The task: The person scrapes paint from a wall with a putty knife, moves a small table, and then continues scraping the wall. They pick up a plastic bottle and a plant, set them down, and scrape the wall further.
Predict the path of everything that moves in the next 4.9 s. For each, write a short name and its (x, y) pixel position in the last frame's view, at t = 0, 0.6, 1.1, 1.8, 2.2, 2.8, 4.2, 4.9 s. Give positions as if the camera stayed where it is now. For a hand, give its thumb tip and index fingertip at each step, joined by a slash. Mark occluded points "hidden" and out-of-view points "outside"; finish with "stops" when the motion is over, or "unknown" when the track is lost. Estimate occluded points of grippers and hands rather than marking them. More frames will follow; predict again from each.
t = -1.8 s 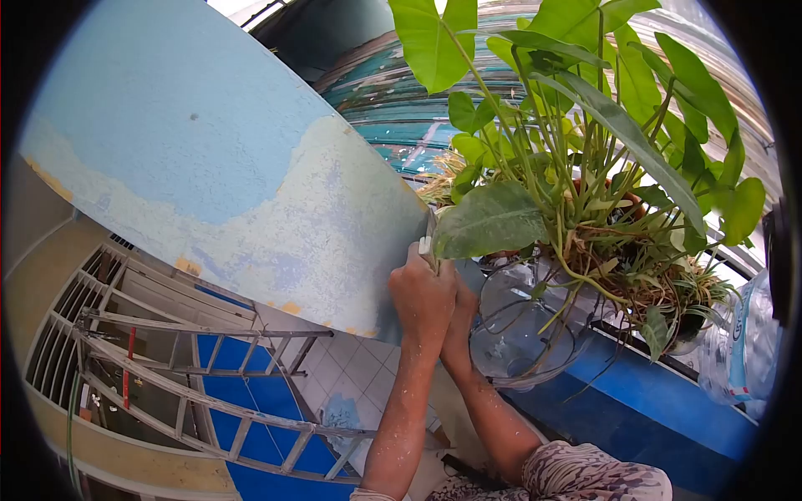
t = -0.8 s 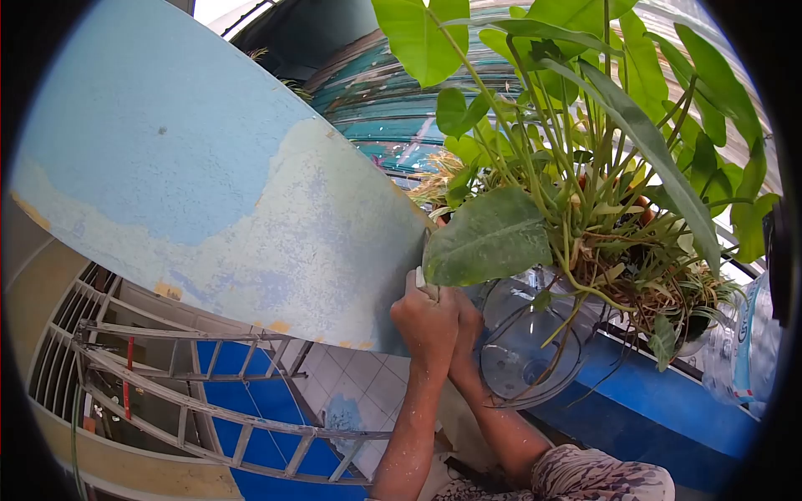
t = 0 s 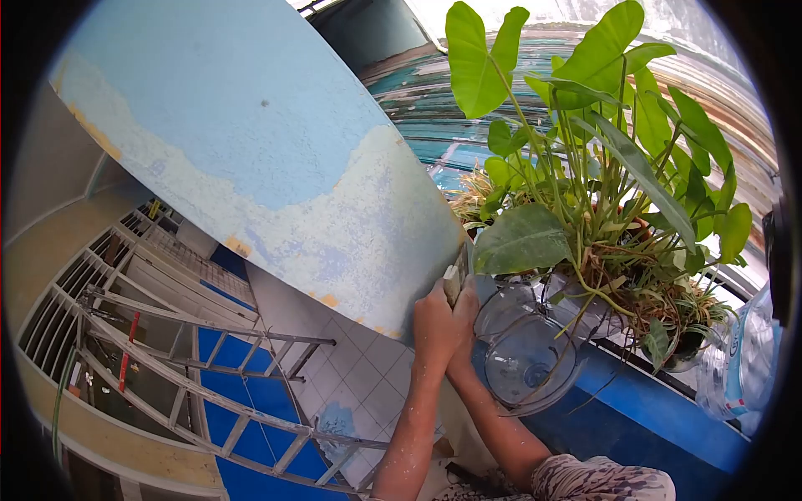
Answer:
wide metal scraper with pale handle: (454, 278) (435, 417) (472, 424) (460, 454) (446, 451) (457, 391) (422, 371) (426, 363)
left hand: (468, 288)/(451, 293) (440, 305)/(433, 263) (447, 365)/(458, 341) (445, 378)/(450, 354) (405, 424)/(406, 415) (431, 425)/(438, 414) (402, 400)/(396, 381) (437, 362)/(433, 374)
right hand: (441, 309)/(445, 299) (449, 443)/(433, 406) (478, 450)/(478, 425) (460, 469)/(463, 446) (447, 453)/(451, 433) (469, 378)/(475, 365) (418, 385)/(422, 355) (423, 368)/(436, 339)

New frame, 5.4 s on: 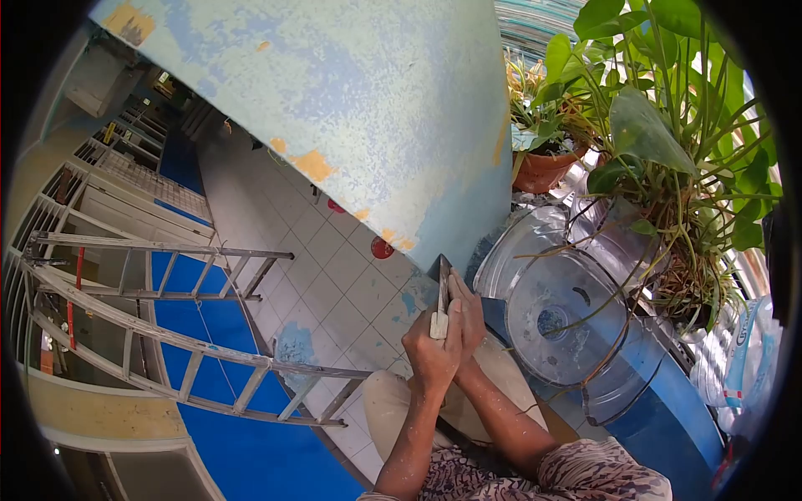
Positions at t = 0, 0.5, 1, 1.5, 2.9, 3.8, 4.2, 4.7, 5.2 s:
wide metal scraper with pale handle: (441, 303) (457, 273) (445, 284) (419, 309) (420, 273) (438, 268) (432, 288) (448, 265) (451, 255)
left hand: (455, 304)/(447, 315) (469, 281)/(458, 290) (455, 292)/(448, 297) (434, 310)/(434, 314) (439, 278)/(435, 281) (450, 279)/(441, 299) (449, 287)/(441, 305) (463, 271)/(456, 289) (463, 263)/(456, 285)
right hand: (441, 306)/(449, 284) (446, 285)/(462, 256) (433, 291)/(451, 260) (421, 303)/(428, 272) (419, 266)/(438, 230) (431, 281)/(449, 241) (431, 291)/(447, 253) (442, 274)/(458, 238) (439, 270)/(456, 230)

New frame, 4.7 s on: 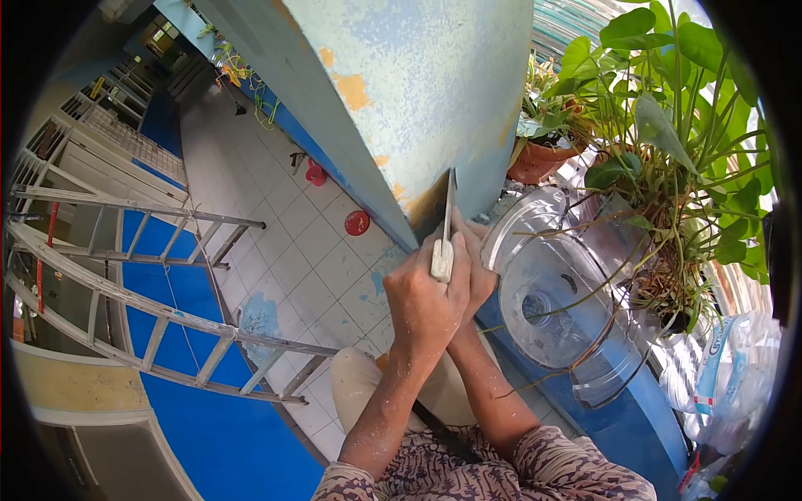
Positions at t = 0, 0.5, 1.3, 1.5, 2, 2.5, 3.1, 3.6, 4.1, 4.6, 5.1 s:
wide metal scraper with pale handle: (445, 235) (449, 225) (451, 220) (443, 231) (428, 238) (429, 261) (442, 248) (456, 232) (466, 214) (484, 196) (500, 193)
left hand: (463, 241)/(452, 260) (463, 233)/(452, 256) (469, 219)/(455, 238) (459, 230)/(447, 249) (447, 237)/(437, 252) (440, 264)/(431, 281) (453, 250)/(445, 266) (465, 241)/(459, 252) (476, 227)/(468, 232) (482, 238)/(477, 225) (498, 240)/(480, 211)
right hand: (436, 245)/(457, 210) (435, 240)/(457, 202) (438, 233)/(465, 193) (432, 242)/(461, 200) (423, 243)/(450, 202) (420, 265)/(440, 231) (435, 251)/(450, 224) (445, 243)/(462, 211) (446, 243)/(463, 206) (438, 229)/(452, 214) (455, 233)/(466, 220)

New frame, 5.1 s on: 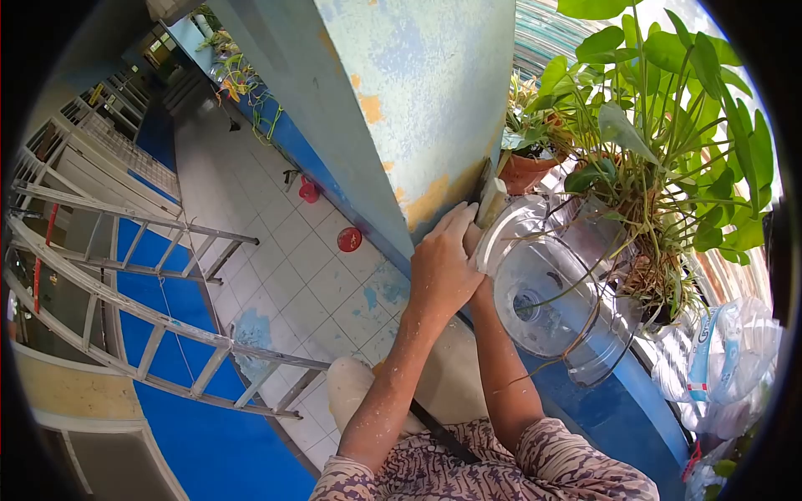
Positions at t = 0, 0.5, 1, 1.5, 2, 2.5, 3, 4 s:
wide metal scraper with pale handle: (487, 200) (479, 206) (470, 208) (470, 222) (467, 228) (465, 231) (474, 224) (439, 283)
large clear plastic bottle with black wire rings: (551, 283) (551, 283) (551, 283) (551, 283) (611, 276) (617, 249) (627, 232) (650, 163)
left hand: (487, 240)/(470, 215) (386, 332)/(378, 316) (395, 337)/(388, 321) (557, 355)/(514, 279) (613, 402)/(606, 301) (613, 336)/(589, 237) (633, 336)/(621, 237) (656, 212)/(644, 132)
right hand: (447, 239)/(457, 228) (463, 226)/(474, 207) (460, 217)/(473, 205) (452, 235)/(464, 219) (453, 236)/(464, 219) (457, 236)/(467, 222) (471, 222)/(474, 212) (459, 218)/(466, 202)

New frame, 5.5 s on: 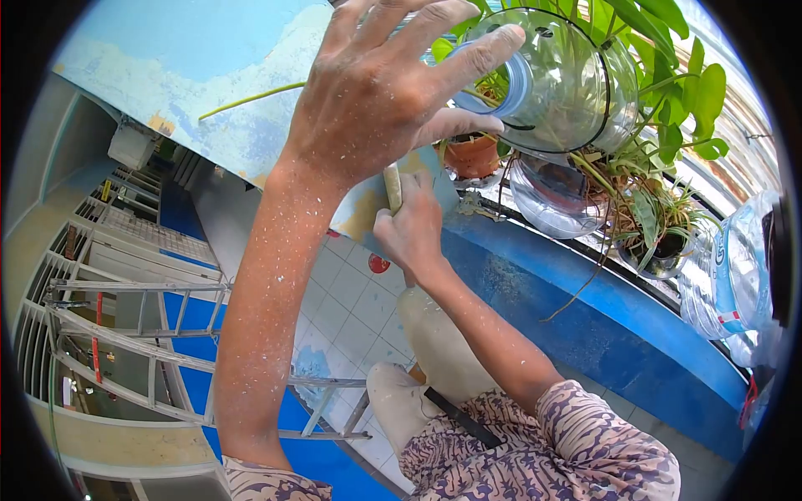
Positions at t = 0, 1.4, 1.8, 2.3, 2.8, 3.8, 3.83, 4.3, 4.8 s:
wide metal scraper with pale handle: (393, 194) (401, 197) (412, 183) (418, 187) (407, 186) (439, 173) (436, 172) (430, 196) (416, 215)
left hand: (487, 112)/(520, 33) (448, 127)/(484, 55) (461, 121)/(504, 48) (466, 129)/(507, 59) (467, 127)/(506, 57) (453, 144)/(501, 73) stops
right hand: (393, 202)/(396, 178) (402, 214)/(407, 187) (408, 200)/(413, 174) (416, 201)/(418, 179) (411, 200)/(414, 181) (429, 182)/(436, 165) (427, 186)/(433, 168) (419, 204)/(428, 190) (410, 221)/(417, 206)

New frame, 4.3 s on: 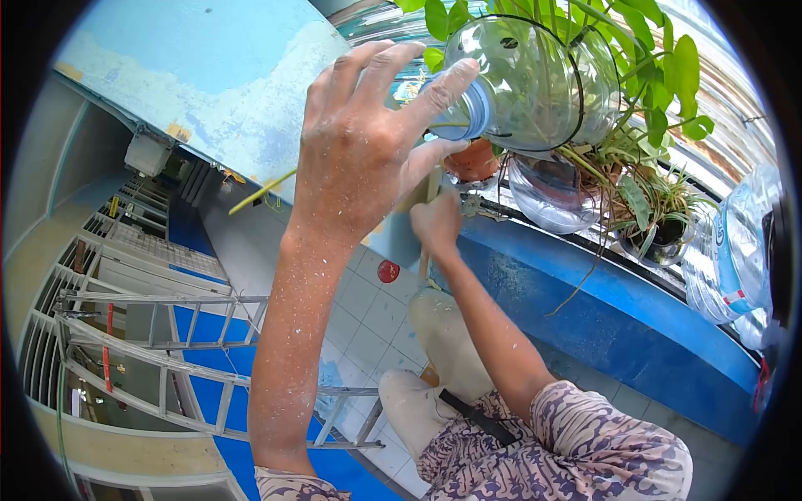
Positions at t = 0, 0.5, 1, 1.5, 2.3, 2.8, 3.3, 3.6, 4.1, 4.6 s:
wide metal scraper with pale handle: (431, 198) (419, 217) (432, 199) (438, 202) (401, 246) (424, 244) (416, 211) (431, 258) (430, 269) (412, 269)
left hand: (442, 143)/(476, 75) (445, 143)/(476, 73) (447, 143)/(480, 75) (445, 139)/(470, 68) (451, 164)/(483, 94) (433, 153)/(470, 80) (445, 147)/(474, 74) (436, 161)/(470, 95) (442, 149)/(473, 80) (443, 148)/(476, 79)
right hand: (421, 206)/(429, 193) (413, 222)/(419, 208) (422, 212)/(429, 200) (430, 198)/(433, 200) (398, 240)/(412, 222) (418, 195)/(430, 177) (413, 222)/(423, 196) (412, 207)/(430, 166) (413, 212)/(428, 168) (404, 210)/(424, 172)

